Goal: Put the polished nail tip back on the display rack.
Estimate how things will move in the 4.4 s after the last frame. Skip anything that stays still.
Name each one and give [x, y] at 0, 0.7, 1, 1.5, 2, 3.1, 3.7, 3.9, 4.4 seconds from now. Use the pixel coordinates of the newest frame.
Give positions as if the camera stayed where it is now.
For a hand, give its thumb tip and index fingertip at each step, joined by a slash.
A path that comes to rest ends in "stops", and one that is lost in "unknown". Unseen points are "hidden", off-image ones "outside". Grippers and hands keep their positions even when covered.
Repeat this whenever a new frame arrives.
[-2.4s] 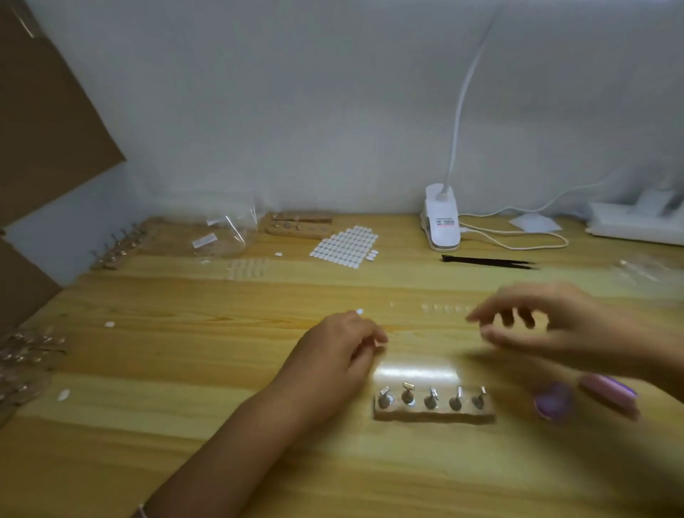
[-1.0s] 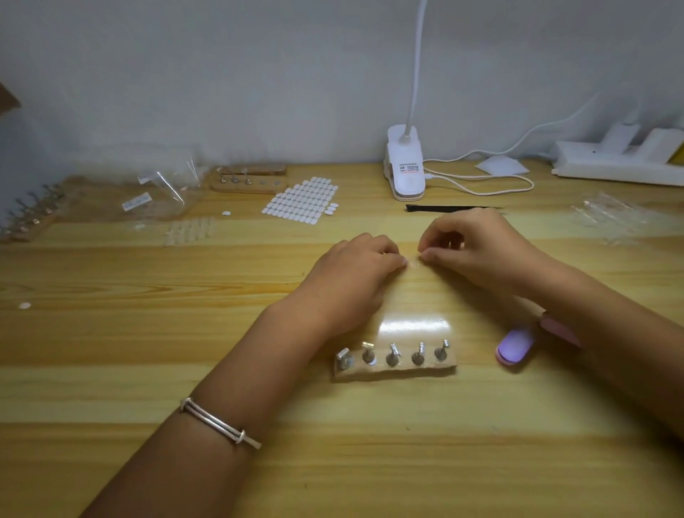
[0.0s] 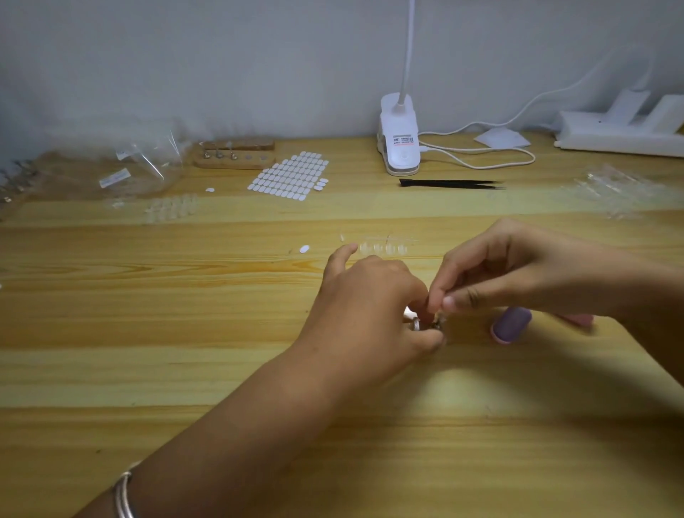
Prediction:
clear nail tip: hidden hidden hidden hidden [397, 251] [416, 306] [412, 320] [413, 320] [416, 325]
left hand: [451, 320]/[431, 312] [447, 310]/[440, 311] [445, 310]/[443, 312] [447, 307]/[437, 313] [355, 251]/[387, 241] [395, 298]/[411, 283] [419, 332]/[416, 327] [418, 333]/[411, 333] [419, 336]/[415, 334]
right hand: [444, 309]/[424, 310] [441, 310]/[435, 308] [433, 320]/[432, 307] [435, 316]/[436, 316] [396, 262]/[398, 244] [412, 308]/[420, 304] [409, 318]/[409, 318] [410, 316]/[412, 318] [409, 309]/[420, 315]

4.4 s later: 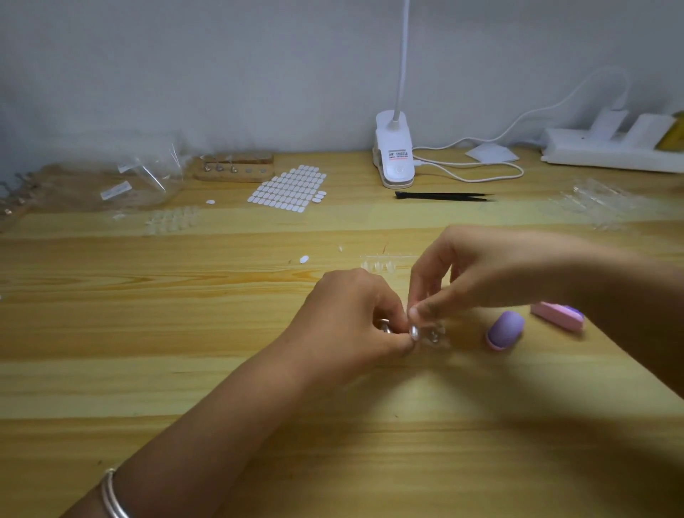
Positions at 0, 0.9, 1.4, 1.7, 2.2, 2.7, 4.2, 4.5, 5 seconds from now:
clear nail tip: hidden hidden hidden hidden hidden hidden [377, 258] [372, 247] [363, 320]
clear nail tip: hidden [383, 256] [394, 281] [380, 324] [381, 327] hidden [386, 327] stops
left hand: [417, 342]/[413, 340] [357, 270]/[384, 256] [350, 268]/[378, 256] [387, 348]/[378, 321] [393, 339]/[383, 331] [397, 342]/[381, 333] [388, 300]/[377, 282] [375, 361]/[375, 285] [369, 337]/[359, 326]
right hand: [407, 315]/[417, 321] [384, 248]/[384, 248] [394, 281]/[393, 282] [380, 326]/[379, 325] [374, 324]/[375, 322] [380, 326]/[382, 328] [379, 252]/[377, 250] [379, 248]/[371, 242] [369, 318]/[354, 319]

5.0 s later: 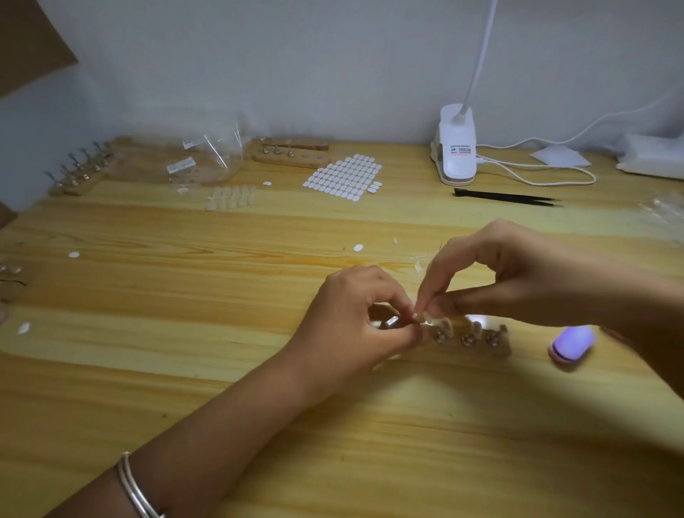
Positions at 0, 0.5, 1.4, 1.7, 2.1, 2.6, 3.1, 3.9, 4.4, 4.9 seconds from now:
silver metal nail holder: [389, 324] [389, 324] [389, 324] [389, 324] [389, 324] [389, 324] [389, 324] [389, 328] [495, 335] [521, 359]
clear nail tip: hidden hidden hidden hidden [418, 258] [427, 214] [392, 317] [388, 319] [492, 327] [527, 416]
left hand: [427, 334]/[417, 321] [425, 333]/[418, 325] [431, 341]/[423, 323] [402, 255]/[414, 247] [400, 266]/[418, 255] [403, 261]/[417, 258] [392, 337]/[398, 326] [399, 332]/[385, 340] [506, 349]/[500, 323] [528, 377]/[544, 337]
right hand: [432, 314]/[417, 314] [414, 318]/[407, 312] [436, 255]/[424, 249] [420, 286]/[419, 259] [415, 254]/[415, 251] [419, 220]/[428, 231] [383, 311]/[397, 324] [382, 312]/[395, 323] [579, 365]/[570, 340] [576, 367]/[576, 338]

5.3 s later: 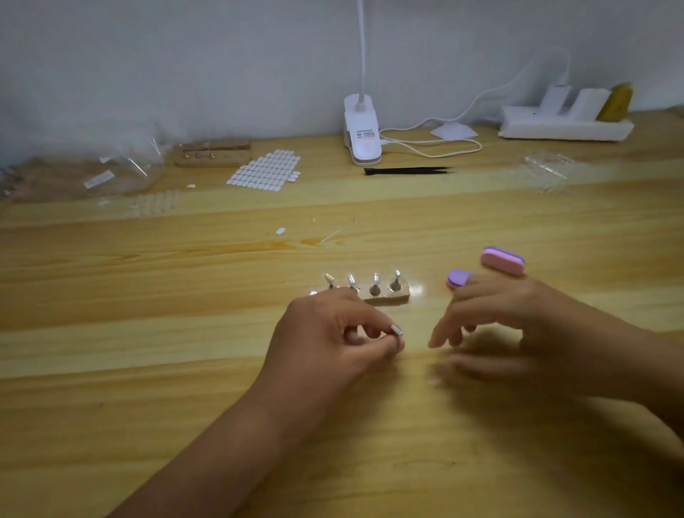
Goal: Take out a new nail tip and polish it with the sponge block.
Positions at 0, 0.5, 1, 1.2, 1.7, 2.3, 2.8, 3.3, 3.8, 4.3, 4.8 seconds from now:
silver metal nail holder: [397, 334] [395, 345] [396, 345] [395, 346] [389, 343] [390, 344] [390, 346] [386, 348] [396, 336] [398, 291] [402, 304]
clear nail tip: [434, 380] [408, 349] [394, 340] [393, 339] [386, 339] [387, 340] [388, 342] [383, 343] [396, 325] [407, 279] [402, 289]
left hand: [401, 341]/[403, 334] [407, 349]/[397, 349] [405, 352]/[395, 351] [405, 354]/[396, 351] [406, 352]/[391, 351] [410, 349]/[390, 348] [410, 345]/[391, 349] [408, 350]/[384, 363] [413, 348]/[399, 328] [401, 317]/[392, 254] [418, 326]/[411, 263]
right hand: [442, 364]/[433, 351] [409, 350]/[411, 361] [397, 345]/[407, 361] [389, 339]/[406, 358] [386, 334]/[398, 351] [386, 340]/[411, 356] [382, 335]/[397, 336] [389, 347]/[383, 357] [400, 326]/[393, 330] [420, 287]/[405, 285] [416, 293]/[409, 289]

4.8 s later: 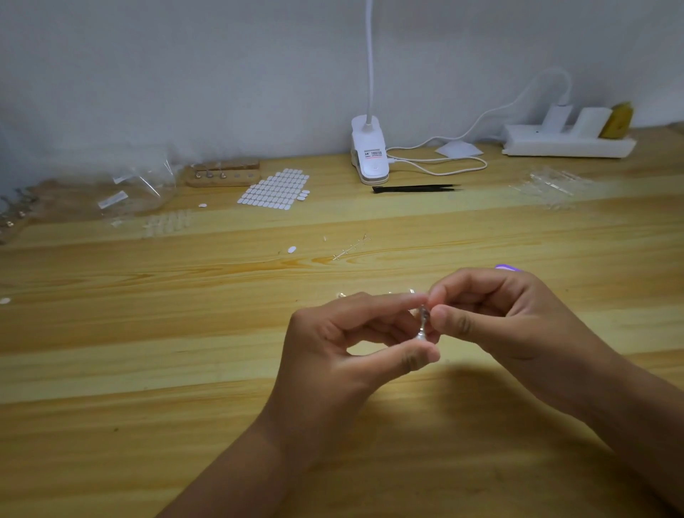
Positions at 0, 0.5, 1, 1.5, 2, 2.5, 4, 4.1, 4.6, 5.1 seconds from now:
purple and pink sponge block: [472, 298] [472, 298] [429, 304] [429, 312] [435, 313] [448, 289] [443, 296] [442, 296] [446, 329] [440, 475]
silver metal nail holder: [422, 325] [409, 320] [412, 326] [419, 333] [427, 330] [418, 313] [327, 272] [314, 274] [329, 315] [324, 308]
clear nail tip: [423, 310] [409, 306] hidden hidden hidden [415, 303] [415, 491] [415, 491] [415, 491] hidden
left hand: [440, 347]/[431, 284] [429, 344]/[412, 294] [436, 350]/[409, 283] [440, 352]/[408, 297] [450, 351]/[431, 298] [438, 339]/[420, 301] [335, 281]/[336, 253] [320, 280]/[323, 259] [324, 309]/[335, 303] [330, 312]/[332, 309]
right hand: [439, 314]/[429, 309] [481, 298]/[474, 288] [436, 314]/[430, 279] [442, 313]/[424, 293] [447, 316]/[445, 286] [454, 302]/[457, 270] [449, 305]/[442, 284] [448, 306]/[440, 282] [450, 339]/[436, 320] [395, 457]/[410, 470]

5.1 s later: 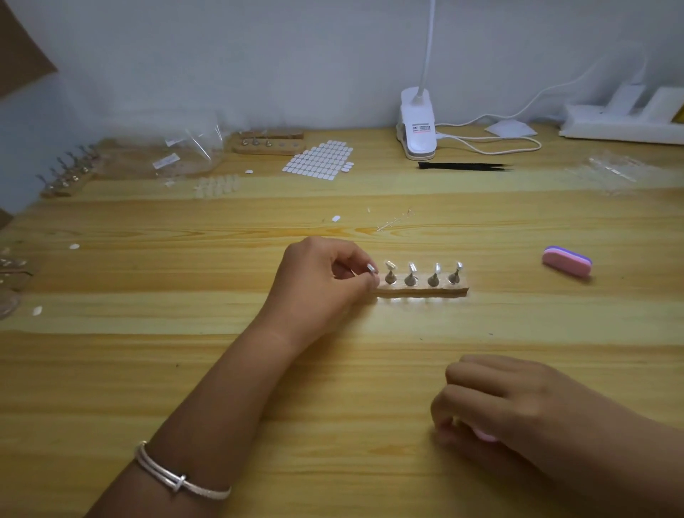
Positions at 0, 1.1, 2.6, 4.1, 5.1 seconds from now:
purple and pink sponge block: [485, 434] [430, 209] [436, 255] [539, 270] [495, 261]
gold-topped metal nail holder: [390, 273] [390, 273] [390, 273] [466, 300] [465, 292]
clear nail tip: hidden [371, 240] [372, 265] stops
clear nail tip: [390, 265] [390, 265] [390, 265] [470, 284] [467, 278]
left hand: [375, 278]/[377, 275] [370, 240]/[369, 231] [361, 273]/[374, 250] [488, 317]/[473, 266] [487, 311]/[474, 267]
right hand: [439, 414]/[451, 429] [379, 252]/[371, 242] [387, 275]/[387, 265] [488, 306]/[464, 291] [499, 273]/[502, 241]

